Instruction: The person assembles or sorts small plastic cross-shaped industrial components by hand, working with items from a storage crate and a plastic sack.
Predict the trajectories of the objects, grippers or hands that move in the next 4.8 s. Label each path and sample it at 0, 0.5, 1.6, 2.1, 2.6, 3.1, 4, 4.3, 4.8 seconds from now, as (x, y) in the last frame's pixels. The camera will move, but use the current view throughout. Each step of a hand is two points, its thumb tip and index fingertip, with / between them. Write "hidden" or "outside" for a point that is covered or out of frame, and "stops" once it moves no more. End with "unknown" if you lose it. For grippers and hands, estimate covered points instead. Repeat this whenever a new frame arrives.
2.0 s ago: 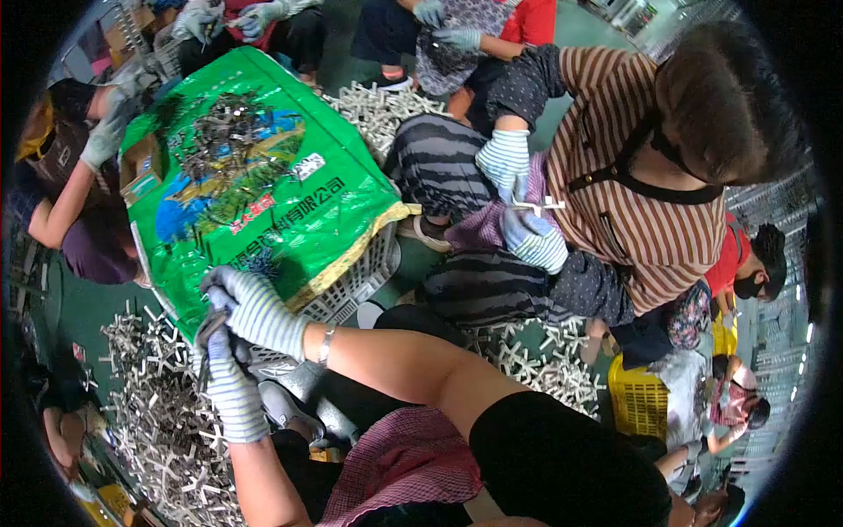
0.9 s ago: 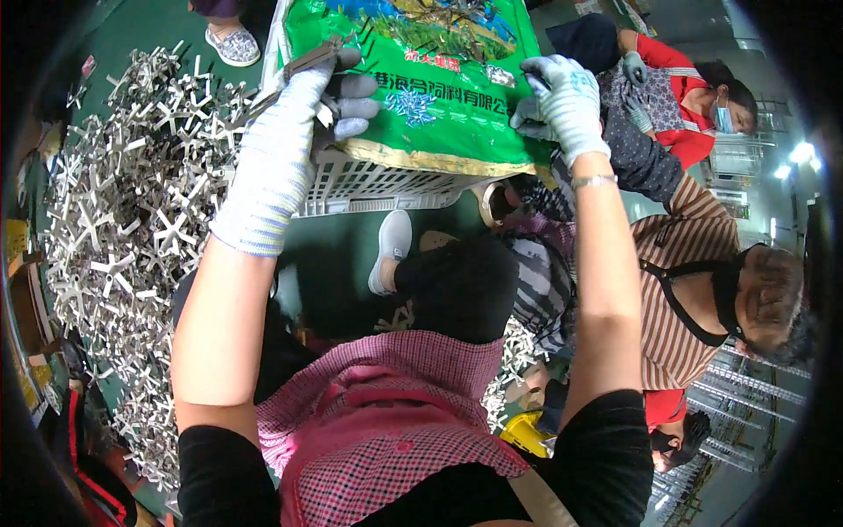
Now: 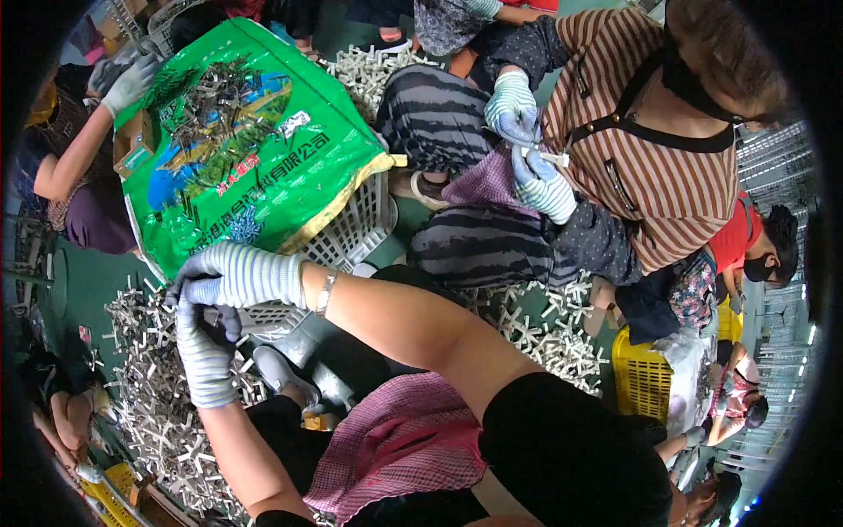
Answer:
left hand: (181, 287)/(200, 284) (202, 290)/(214, 290) (194, 286)/(201, 275) (202, 279)/(209, 265) (197, 278)/(197, 260) (205, 274)/(205, 261) (180, 286)/(173, 274) (182, 288)/(173, 276) (189, 283)/(180, 273)
right hand: (192, 300)/(184, 295) (198, 308)/(193, 289) (202, 282)/(198, 268) (203, 277)/(198, 263) (203, 259)/(199, 247) (207, 263)/(201, 247) (272, 200)/(279, 193) (259, 189)/(267, 186) (232, 199)/(233, 197)

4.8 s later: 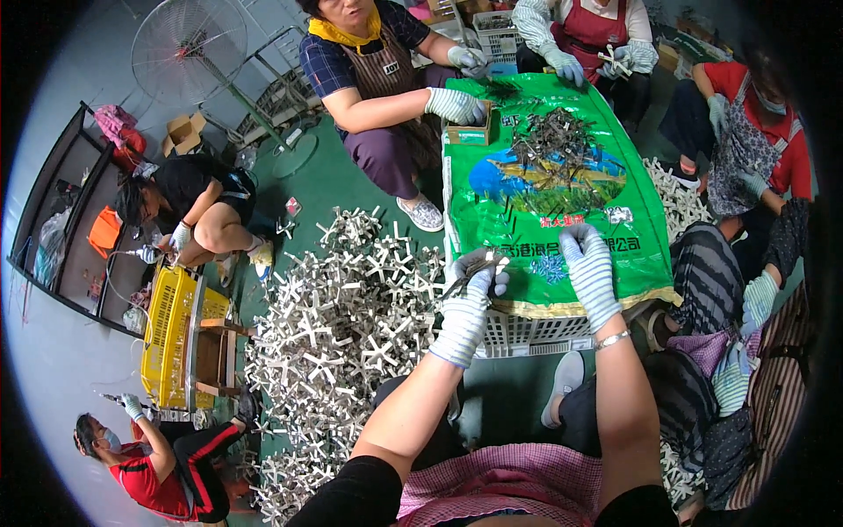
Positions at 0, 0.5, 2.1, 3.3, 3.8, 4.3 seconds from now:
bundle of flat metal strips: (473, 270) (466, 271) (480, 271) (456, 269) (470, 265) (482, 288)
left hand: (490, 266)/(482, 251) (486, 270)/(479, 251) (493, 268)/(489, 251) (472, 262)/(469, 254) (485, 269)/(486, 254) (505, 289)/(508, 278)
right hand: (563, 236)/(564, 235) (521, 257)/(533, 239) (508, 247)/(511, 245) (626, 187)/(625, 174) (495, 270)/(496, 250) (511, 287)/(508, 272)

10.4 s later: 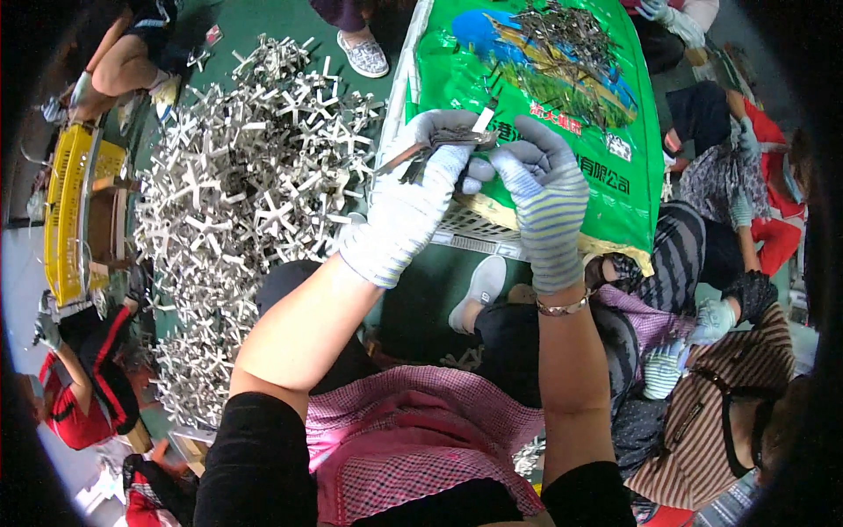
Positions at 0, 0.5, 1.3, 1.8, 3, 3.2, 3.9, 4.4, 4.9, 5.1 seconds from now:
bundle of flat metal strips: (439, 141) (468, 166) (486, 199) (435, 146) (461, 162) (459, 161) (436, 163) (459, 154) (425, 121) (422, 122)
left hand: (467, 142)/(471, 126) (482, 173)/(493, 144) (517, 207)/(508, 170) (473, 143)/(479, 130) (498, 178)/(506, 175) (496, 179)/(506, 168) (463, 175)/(469, 161) (485, 164)/(489, 146) (442, 128)/(446, 112) (440, 128)/(446, 110)
right hand: (502, 157)/(520, 125) (520, 144)/(544, 117) (523, 155)/(528, 141) (594, 154)/(595, 142) (497, 174)/(483, 152) (495, 176)/(491, 154) (467, 175)/(470, 154) (504, 164)/(504, 143) (577, 159)/(581, 149) (570, 175)/(573, 167)

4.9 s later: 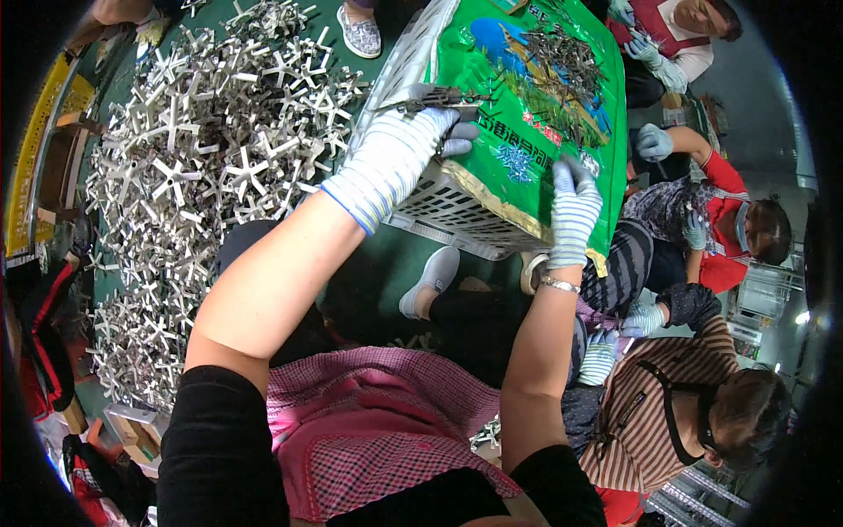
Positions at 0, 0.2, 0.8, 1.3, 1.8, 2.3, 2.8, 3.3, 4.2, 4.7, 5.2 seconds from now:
bundle of flat metal strips: (437, 100) (436, 100) (441, 110) (440, 108) (445, 116) (456, 135) (462, 148) (467, 162) (449, 146) (464, 153) (453, 143)
left hand: (455, 109)/(456, 97) (454, 109)/(458, 96) (467, 120)/(472, 110) (467, 120)/(471, 111) (471, 122)/(475, 111) (479, 130)/(487, 124) (479, 145)/(492, 126) (483, 154)/(490, 138) (474, 160)/(482, 147) (497, 162)/(499, 155) (490, 157)/(495, 156)
right hand: (553, 163)/(557, 156) (541, 176)/(544, 170) (516, 166)/(523, 163) (523, 169)/(526, 167) (499, 153)/(515, 138) (490, 150)/(510, 131) (500, 150)/(522, 132) (501, 146)/(518, 129) (488, 152)/(480, 145) (597, 185)/(598, 176) (578, 166)/(582, 149)

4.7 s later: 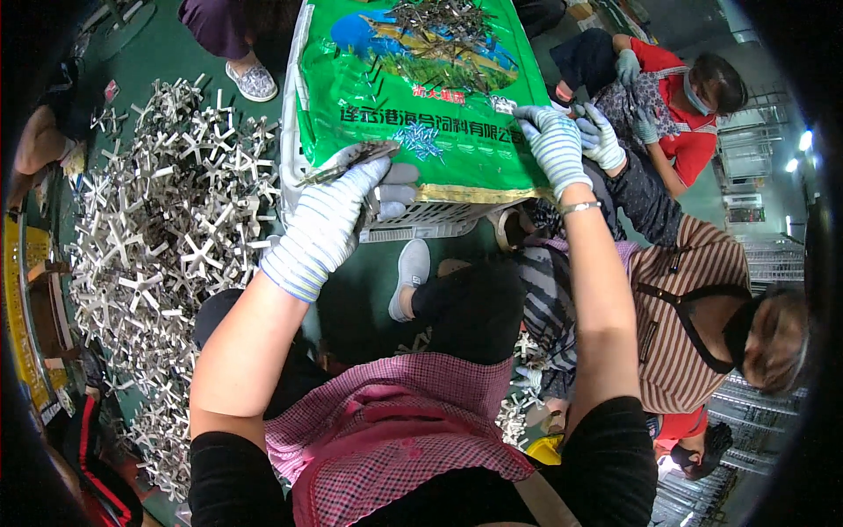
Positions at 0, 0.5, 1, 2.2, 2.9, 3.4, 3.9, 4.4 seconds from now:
bundle of flat metal strips: (350, 161) (336, 157) (324, 161) (318, 142) (347, 148) (349, 137) (361, 138) (370, 139)
left hand: (382, 155)/(389, 145) (372, 154)/(384, 148) (359, 167)/(370, 173) (348, 136)/(349, 132) (375, 143)/(372, 139) (391, 125)/(395, 116) (399, 127)/(407, 121) (407, 131)/(411, 125)
right hand: (519, 123)/(517, 114) (478, 116)/(478, 96) (362, 162)/(359, 148) (427, 155)/(436, 152) (423, 127)/(427, 128) (445, 111)/(444, 104) (422, 126)/(419, 115) (420, 120)/(421, 109)

